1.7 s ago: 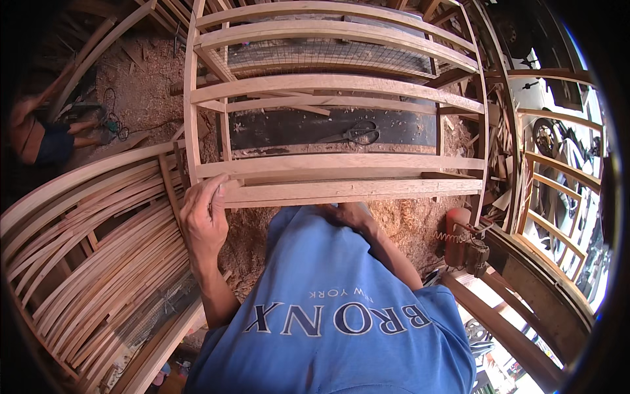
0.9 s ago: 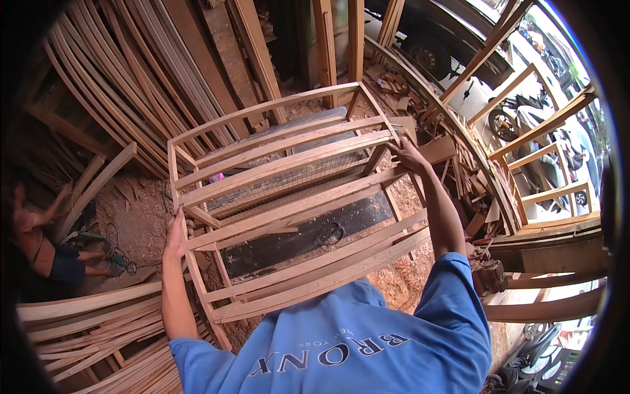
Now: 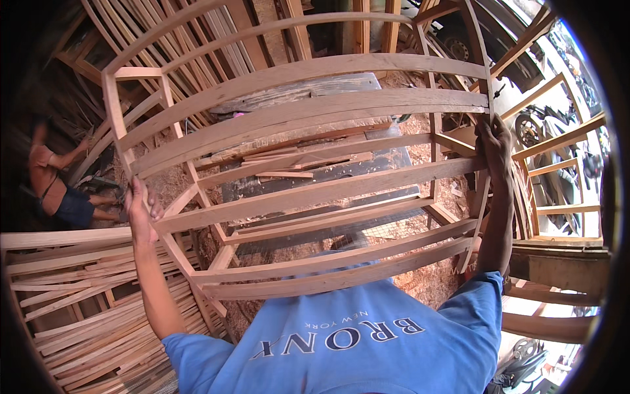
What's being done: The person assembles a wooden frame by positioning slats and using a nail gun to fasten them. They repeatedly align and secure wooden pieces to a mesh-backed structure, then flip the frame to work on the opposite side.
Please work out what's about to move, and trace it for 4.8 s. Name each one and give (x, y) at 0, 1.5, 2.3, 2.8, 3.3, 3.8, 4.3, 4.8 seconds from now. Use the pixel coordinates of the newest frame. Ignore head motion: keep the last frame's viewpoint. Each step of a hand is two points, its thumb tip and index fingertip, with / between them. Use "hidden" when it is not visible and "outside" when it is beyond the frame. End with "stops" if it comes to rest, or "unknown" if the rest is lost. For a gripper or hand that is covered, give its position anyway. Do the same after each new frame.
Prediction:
wire mesh sheet: hidden hidden hidden (382, 381) (382, 381) (373, 376) (452, 383) (451, 243)
left hand: (133, 178)/(143, 186) (195, 139)/(200, 146) (294, 246)/(292, 232) (353, 264)/(354, 256) (375, 260)/(374, 255) (372, 267)/(371, 263) (430, 303)/(437, 295) (408, 249)/(408, 220)
right hand: (482, 116)/(477, 116) (417, 108)/(417, 109) (489, 225)/(492, 220) (387, 281)/(390, 275) (350, 370)/(342, 384) (334, 377)/(328, 384) outside (502, 280)/(501, 273)

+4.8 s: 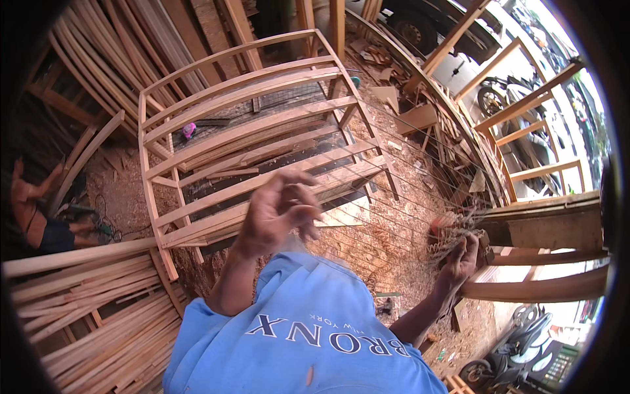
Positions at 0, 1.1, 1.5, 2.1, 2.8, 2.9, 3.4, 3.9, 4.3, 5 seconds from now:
wire mesh sheet: (374, 202) (260, 168) (265, 148) (267, 155) (238, 173) (230, 176) (232, 176) (237, 181) (233, 183) (243, 173)
left hand: (311, 209)/(312, 182) (159, 210)/(149, 211) (151, 221)/(140, 222) (151, 223)/(145, 223) (151, 225)/(150, 221) (161, 231)/(155, 217) (167, 218)/(166, 199) (168, 207)/(156, 198) (168, 209)/(158, 200) (160, 208)/(147, 200)
right hand: (461, 241)/(459, 234) (380, 146)/(387, 143) (375, 153)/(384, 152) (382, 156)/(386, 142) (392, 159)/(385, 142) (391, 153)/(384, 136) (389, 152)/(375, 138) (385, 141)/(390, 129) (382, 140)/(388, 126) (385, 140)/(390, 137)

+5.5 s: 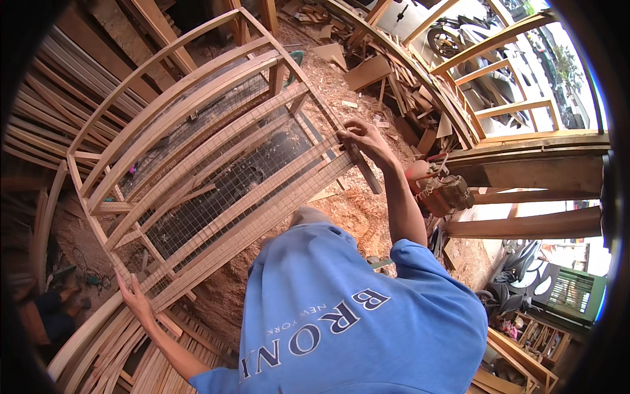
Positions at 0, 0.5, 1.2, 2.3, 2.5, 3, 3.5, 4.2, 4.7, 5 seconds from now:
wire mesh sheet: (231, 197) (233, 183) (236, 186) (239, 188) (235, 185) (227, 194) (221, 199) (198, 207) (193, 212) (206, 218)
left hand: (130, 273)/(114, 267) (123, 279)/(112, 272) (124, 281)/(112, 274) (122, 280)/(112, 272) (123, 281)/(112, 273) (124, 281)/(116, 272) (126, 278)/(117, 269) (138, 265)/(126, 256) (135, 267)/(137, 256) (162, 238)/(160, 231)
right hand: (341, 134)/(340, 131) (333, 147)/(309, 122) (300, 140)/(295, 107) (319, 126)/(311, 111) (320, 125)/(312, 110) (326, 123)/(318, 111) (330, 117)/(320, 106) (179, 227)/(157, 199) (130, 227)/(121, 211) (126, 228)/(112, 208)

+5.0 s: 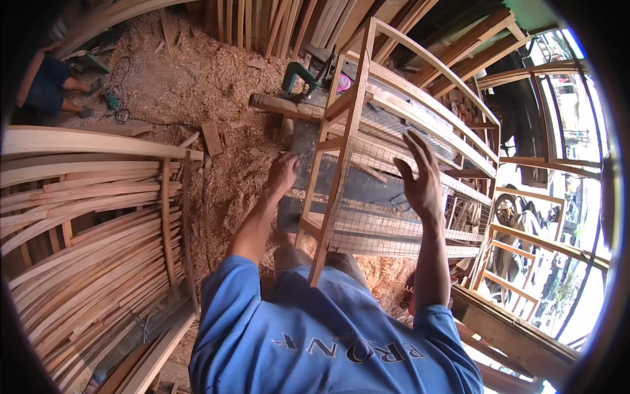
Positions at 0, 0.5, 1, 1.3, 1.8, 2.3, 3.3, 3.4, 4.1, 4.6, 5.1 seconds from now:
short thin wooden strip: hidden hidden hidden (292, 174) (216, 200) (211, 204) (303, 179) (313, 186) (331, 185) stops
left hand: (297, 162)/(300, 155) (326, 163)/(330, 145) (323, 142)/(327, 139) (309, 140)/(313, 140) (205, 219)/(210, 218) (221, 227)/(221, 216) (306, 235)/(296, 220) (313, 239)/(303, 221) (328, 228)/(315, 212) stops
right hand: (396, 161)/(406, 135) (437, 296)/(440, 291) (349, 319)/(348, 318) (344, 306)/(347, 303) (337, 285)/(340, 283) (359, 267)/(358, 262) (498, 390)/(512, 393) (494, 387)/(509, 389) (349, 140)/(347, 129) stops

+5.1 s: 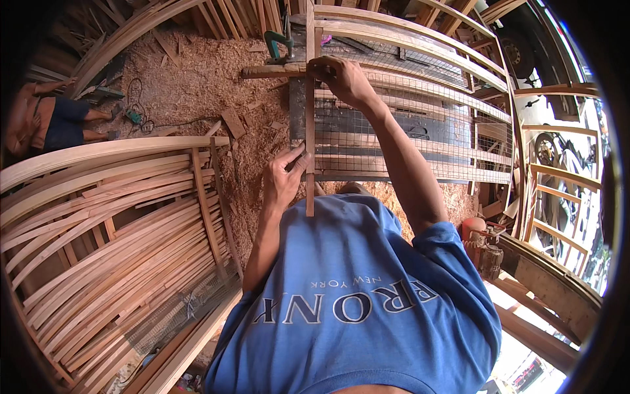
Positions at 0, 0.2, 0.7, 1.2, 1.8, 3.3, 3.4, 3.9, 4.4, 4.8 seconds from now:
wire mesh sheet: (413, 130) (414, 130) (413, 130) (415, 132) (414, 135) (415, 130) (415, 132) (407, 138) (401, 143) (403, 146)
short thin wooden strip: (310, 120) (310, 118) (310, 116) (310, 113) (310, 116) (310, 112) (309, 111) (290, 9) stops
left hand: (311, 155)/(301, 145) (310, 155)/(300, 145) (308, 156)/(299, 143) (311, 156)/(301, 146) (309, 156)/(302, 147) (316, 151)/(301, 140) (317, 149)/(302, 139) (294, 33)/(281, 32) (294, 20)/(282, 17) (293, 19)/(281, 18)
right hand: (313, 72)/(311, 67) (313, 71)/(312, 67) (327, 67)/(315, 61) (315, 66)/(315, 62) (309, 75)/(315, 71) (307, 76)/(313, 73) (306, 76)/(313, 73) (310, 79)/(308, 71) (301, 87)/(302, 71) (304, 86)/(303, 70)

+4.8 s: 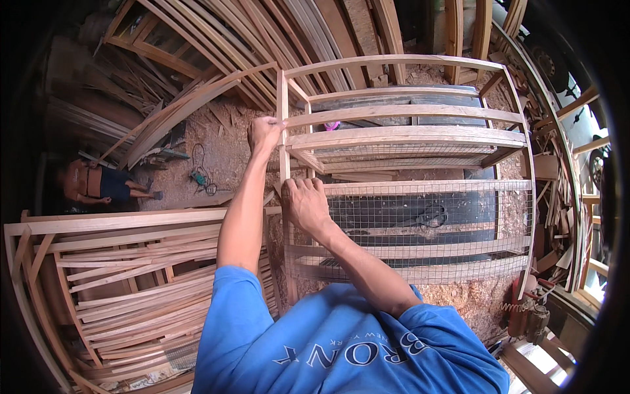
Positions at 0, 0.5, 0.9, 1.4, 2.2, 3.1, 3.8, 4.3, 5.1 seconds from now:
wire mesh sheet: (411, 232) (411, 233) (411, 231) (411, 231) (401, 234) (390, 234) stops
short thin wooden strip: (282, 108) (284, 109) (282, 109) (283, 108) (270, 153) (296, 219) (299, 219) (300, 221) (302, 223)
left hand: (285, 124)/(278, 123) (288, 124)/(281, 123) (287, 123)/(280, 123) (288, 124)/(281, 125) (274, 177)/(268, 176) (301, 251)/(297, 246) (305, 248)/(300, 246) (307, 248)/(301, 245) (308, 247)/(301, 236)
right hand: (291, 199)/(290, 184) (294, 198)/(291, 182) (292, 199)/(291, 183) (291, 198)/(291, 183) (302, 195)/(295, 183) (302, 185)/(296, 182) (296, 181)/(300, 176) stops

